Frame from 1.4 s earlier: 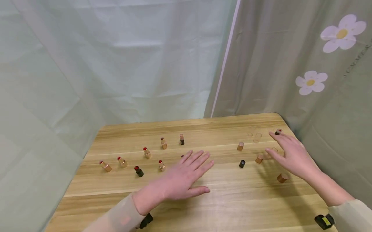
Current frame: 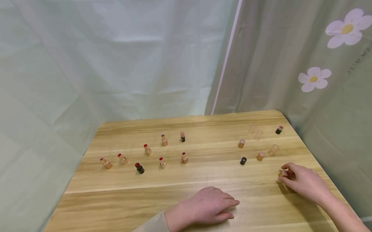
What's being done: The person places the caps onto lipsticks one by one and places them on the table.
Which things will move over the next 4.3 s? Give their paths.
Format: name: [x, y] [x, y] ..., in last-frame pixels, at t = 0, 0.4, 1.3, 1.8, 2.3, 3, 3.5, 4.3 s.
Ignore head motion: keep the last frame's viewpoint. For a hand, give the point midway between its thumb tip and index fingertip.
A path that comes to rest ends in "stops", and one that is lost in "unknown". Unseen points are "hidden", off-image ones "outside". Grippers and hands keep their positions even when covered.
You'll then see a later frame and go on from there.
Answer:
rose-gold square lipstick cap: [283, 174] [283, 175] [280, 173] [271, 165] [259, 160] [246, 158] stops
left hand: [231, 212] [229, 212] [224, 204] [213, 194] [186, 169] [179, 155] [178, 159] [182, 156]
right hand: [274, 174] [276, 177] [274, 173] [266, 166] [253, 161] [241, 159] stops

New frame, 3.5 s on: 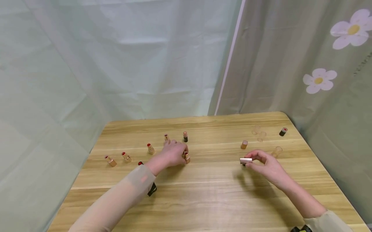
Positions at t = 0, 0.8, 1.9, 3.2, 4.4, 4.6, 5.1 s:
rose-gold square lipstick cap: [246, 160] [246, 161] [241, 154] [220, 156] [212, 159] [212, 157] [212, 152]
lipstick with rose-gold square base: [187, 157] [189, 155] [187, 152] [201, 157] [201, 160] [201, 160] [205, 159]
left hand: [180, 159] [184, 156] [184, 157] [193, 160] [198, 162] [199, 162] [201, 160]
right hand: [240, 161] [241, 162] [235, 155] [215, 157] [207, 159] [208, 155] [205, 156]

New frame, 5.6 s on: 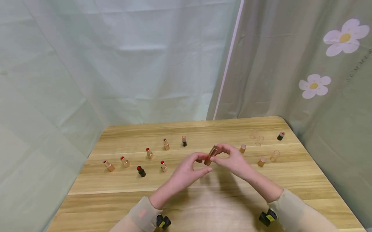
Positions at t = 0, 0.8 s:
rose-gold square lipstick cap: [213, 153] [232, 126]
lipstick with rose-gold square base: [208, 162] [229, 133]
left hand: [203, 163] [206, 178]
right hand: [206, 156] [225, 129]

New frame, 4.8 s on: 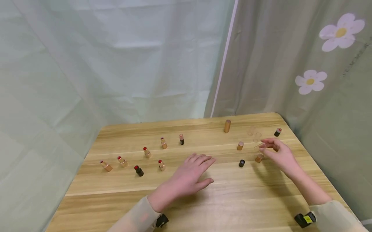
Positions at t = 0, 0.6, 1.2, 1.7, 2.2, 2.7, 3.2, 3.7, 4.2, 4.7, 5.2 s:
clear lipstick cap: [262, 146] [243, 149] [232, 153] [230, 156] [229, 156] [229, 156] [228, 155] [221, 156] [216, 156] [212, 155] [207, 157]
red lipstick with ornate gold base: [161, 166] [161, 166] [161, 166] [162, 165] [167, 164] [170, 162] [177, 159] [188, 161] [194, 159] stops
left hand: [209, 170] [174, 158] [156, 161] [155, 167] [161, 168] [165, 166] [173, 163] [181, 161] [185, 161] [187, 160] [190, 161]
right hand: [255, 145] [238, 148] [227, 153] [224, 156] [223, 157] [224, 156] [223, 155] [216, 155] [212, 155] [207, 155] [202, 157]

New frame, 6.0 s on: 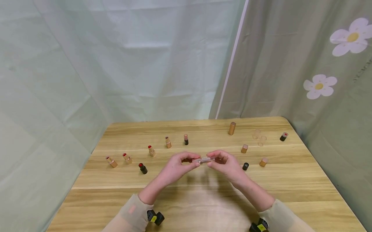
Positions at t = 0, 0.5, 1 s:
red lipstick with ornate gold base: [200, 161] [201, 162] [208, 162]
left hand: [193, 162] [195, 163] [202, 165]
right hand: [202, 160] [201, 156] [209, 155]

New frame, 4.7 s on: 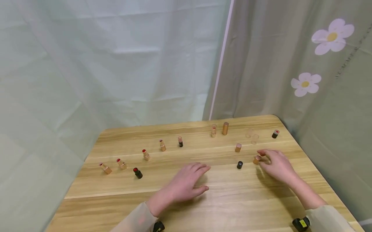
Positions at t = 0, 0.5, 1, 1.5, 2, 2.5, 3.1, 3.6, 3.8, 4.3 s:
rose-gold metallic lipstick cap: [257, 160] [257, 159] [257, 159] [256, 158] [250, 154] [238, 153] [228, 157] [227, 157] [226, 155] [223, 153]
left hand: [203, 177] [200, 184] [198, 185] [198, 186] [194, 182] [192, 180] [178, 167] [116, 146] [95, 150] [88, 168]
right hand: [253, 157] [250, 158] [250, 159] [249, 158] [244, 154] [233, 154] [223, 157] [223, 157] [221, 156] [218, 153]

